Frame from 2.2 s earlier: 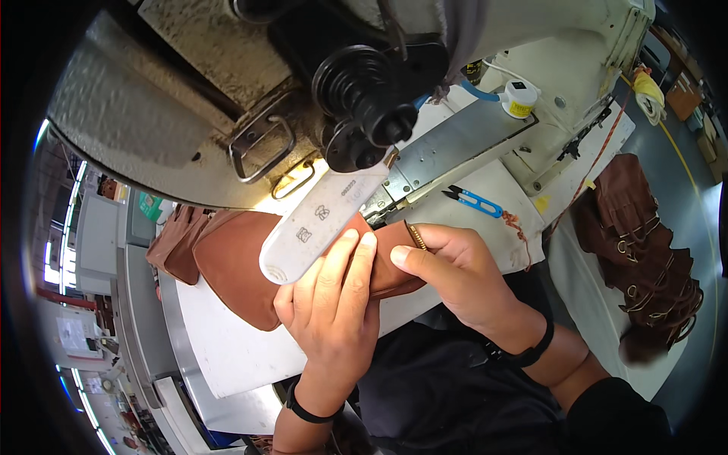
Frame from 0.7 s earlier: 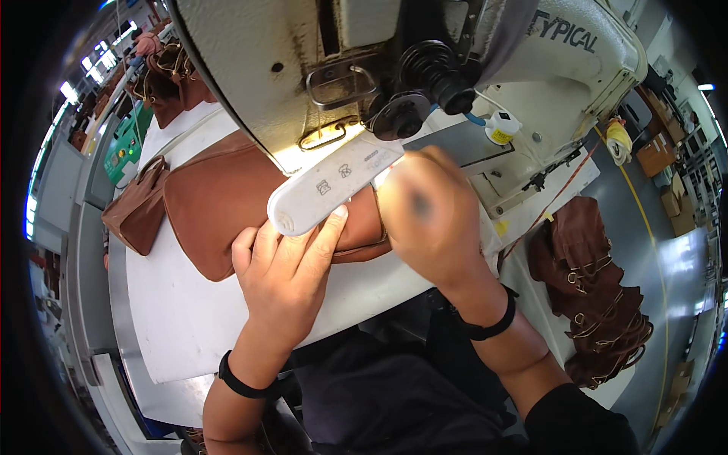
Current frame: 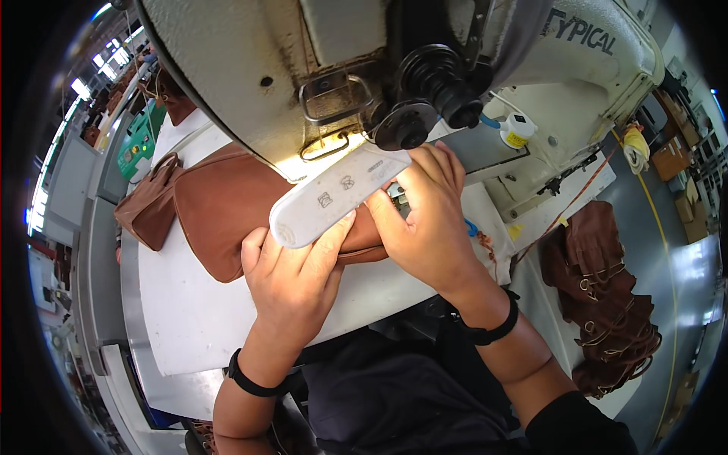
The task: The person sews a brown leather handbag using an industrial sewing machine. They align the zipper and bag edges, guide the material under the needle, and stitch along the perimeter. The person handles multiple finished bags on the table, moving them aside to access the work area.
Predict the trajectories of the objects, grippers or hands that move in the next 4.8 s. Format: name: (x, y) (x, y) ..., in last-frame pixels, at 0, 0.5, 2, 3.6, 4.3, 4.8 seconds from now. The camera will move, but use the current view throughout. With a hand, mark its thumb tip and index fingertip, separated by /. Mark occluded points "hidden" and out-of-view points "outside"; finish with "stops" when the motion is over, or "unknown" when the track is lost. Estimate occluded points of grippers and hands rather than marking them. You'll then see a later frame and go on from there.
brown leather handbag with gold zipper: (248, 207) (252, 208) (246, 208) (333, 180) (332, 189) (335, 202)
left hand: (327, 251)/(347, 214) (327, 250)/(340, 214) (316, 252)/(335, 213) (319, 225)/(336, 204) (324, 229)/(338, 207) (332, 240)/(335, 220)
right hand: (375, 190)/(384, 182) (375, 191)/(384, 184) (374, 182)/(384, 181) (360, 155)/(380, 138) (387, 201)/(397, 195) (358, 225)/(347, 236)

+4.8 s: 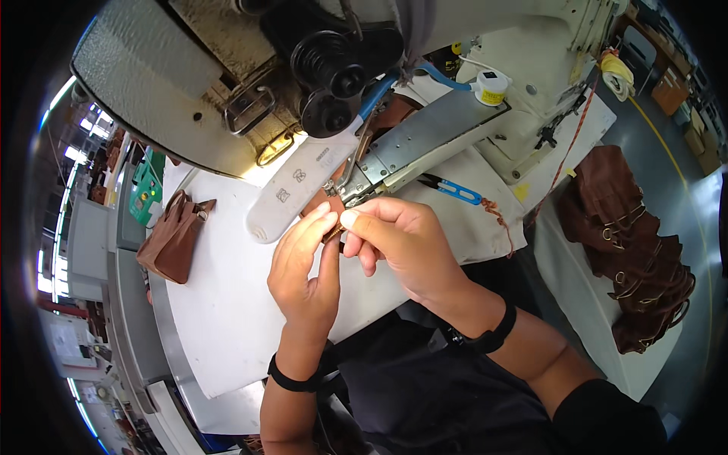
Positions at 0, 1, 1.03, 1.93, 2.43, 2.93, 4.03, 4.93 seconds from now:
brown leather handbag with gold zipper: (328, 199) (337, 205) (337, 206) (335, 176) (335, 182) (320, 166) (234, 220) (275, 254)
left hand: (335, 236)/(331, 216) (322, 215)/(327, 203) (322, 215)/(327, 203) (322, 212)/(326, 199) (322, 209)/(325, 200) (327, 215)/(321, 193) (303, 257)/(325, 208) (183, 236)/(176, 222)
right hand: (352, 216)/(345, 229) (346, 205)/(341, 220) (348, 205)/(344, 219) (347, 177)/(341, 181) (347, 177)/(341, 181) (357, 172)/(351, 190) (346, 173)/(348, 198) (362, 208)/(333, 242)

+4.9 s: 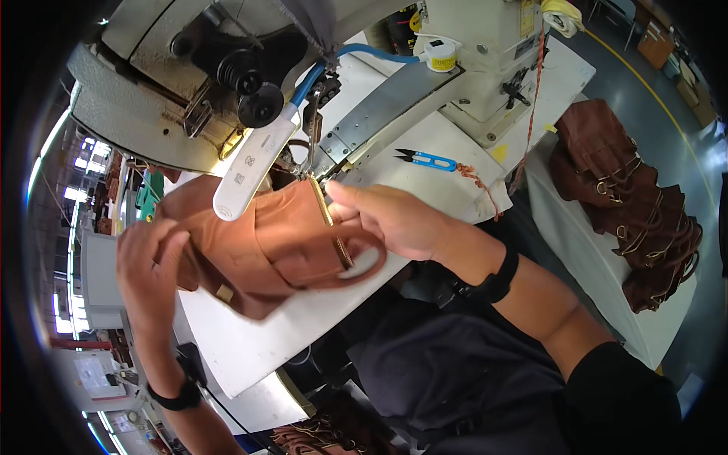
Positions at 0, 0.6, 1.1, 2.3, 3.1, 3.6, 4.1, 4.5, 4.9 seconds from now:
brown leather handbag with gold zipper: (259, 245) (327, 301) (327, 299) (309, 284) (322, 282) (315, 280) (313, 277) (319, 269) (323, 282)
left hand: (179, 242)/(171, 231) (288, 194)/(298, 196) (291, 192)/(297, 181) (284, 170)/(298, 153) (273, 185)/(266, 170) (386, 318)/(377, 300) (383, 317)/(376, 301) (380, 320)/(375, 303) (375, 277)/(369, 235)
right hand: (330, 190)/(311, 227) (334, 226)/(332, 230) (337, 225)/(332, 230) (330, 204)/(320, 202) (410, 262)/(408, 260) (392, 272)/(405, 290) (397, 281)/(406, 296) (392, 295)/(409, 306) (393, 292)/(412, 307)

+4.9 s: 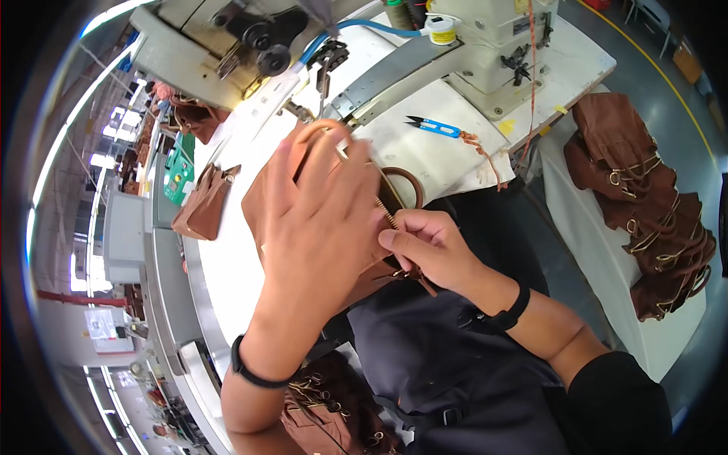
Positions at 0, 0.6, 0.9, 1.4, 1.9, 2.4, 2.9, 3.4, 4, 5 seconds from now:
brown leather handbag with gold zipper: (318, 216) (308, 203) (308, 203) (303, 192) (290, 188) (270, 184) (260, 163) (269, 163) (259, 173) (255, 179)
left hand: (363, 216)/(360, 176) (402, 258)/(346, 201) (409, 266)/(348, 215) (391, 243)/(337, 192) (376, 214)/(325, 168) (354, 189)/(307, 150) (337, 172)/(308, 152) (330, 173)/(318, 152) (317, 160)/(312, 148) (310, 152)/(307, 141)
right hand: (382, 236)/(399, 255) (382, 237)/(399, 261) (384, 250)/(406, 271) (374, 228)/(396, 250) (358, 196)/(376, 218) (336, 163)/(356, 187) (327, 142)/(331, 166) (336, 146)/(334, 155) (331, 146)/(326, 159) (342, 147)/(348, 155)

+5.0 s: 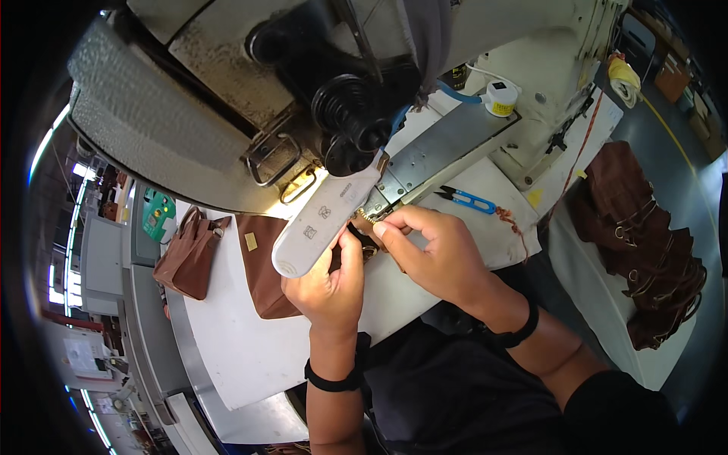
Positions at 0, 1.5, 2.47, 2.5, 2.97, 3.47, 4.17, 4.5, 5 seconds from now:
brown leather handbag with gold zipper: (273, 262) (275, 242) (282, 252) (282, 252) (274, 239) (279, 239) (304, 245) (311, 282) (371, 313)
left hand: (341, 229)/(340, 218) (336, 233)/(336, 221) (338, 226)/(339, 213) (338, 226)/(339, 213) (344, 228)/(345, 214) (354, 222)/(347, 206) (287, 280)/(275, 259) (293, 330)/(287, 318) (341, 243)/(324, 238)

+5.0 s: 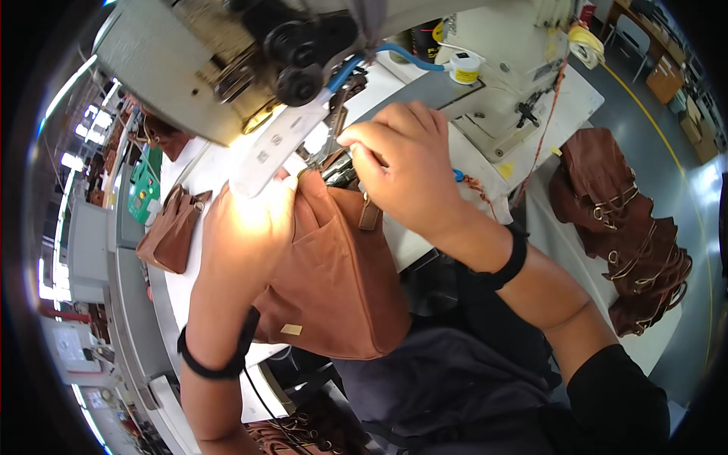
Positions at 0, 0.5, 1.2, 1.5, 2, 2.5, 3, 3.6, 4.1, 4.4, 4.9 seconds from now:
brown leather handbag with gold zipper: (328, 273) (344, 281) (349, 294) (359, 286) (358, 284) (353, 277) (350, 272) (345, 268) (333, 267) (343, 267) (349, 267)
left hand: (299, 202)/(285, 200) (302, 180)/(306, 191) (279, 210)/(282, 205) (303, 205)/(306, 208) (318, 214)/(309, 213) (320, 204)/(307, 208) (326, 197)/(313, 197) (327, 203)/(321, 149) (329, 202)/(327, 139) (331, 196)/(320, 144) (330, 196)/(318, 145)
right hand: (358, 147)/(347, 145) (352, 127)/(352, 114) (348, 224)/(327, 222) (350, 218)/(337, 219) (355, 210)/(362, 211) (351, 206)/(350, 205) (348, 189)/(363, 192) (367, 147)/(376, 128) (353, 142)/(325, 149) (364, 190)/(384, 121) (342, 163)/(336, 136)

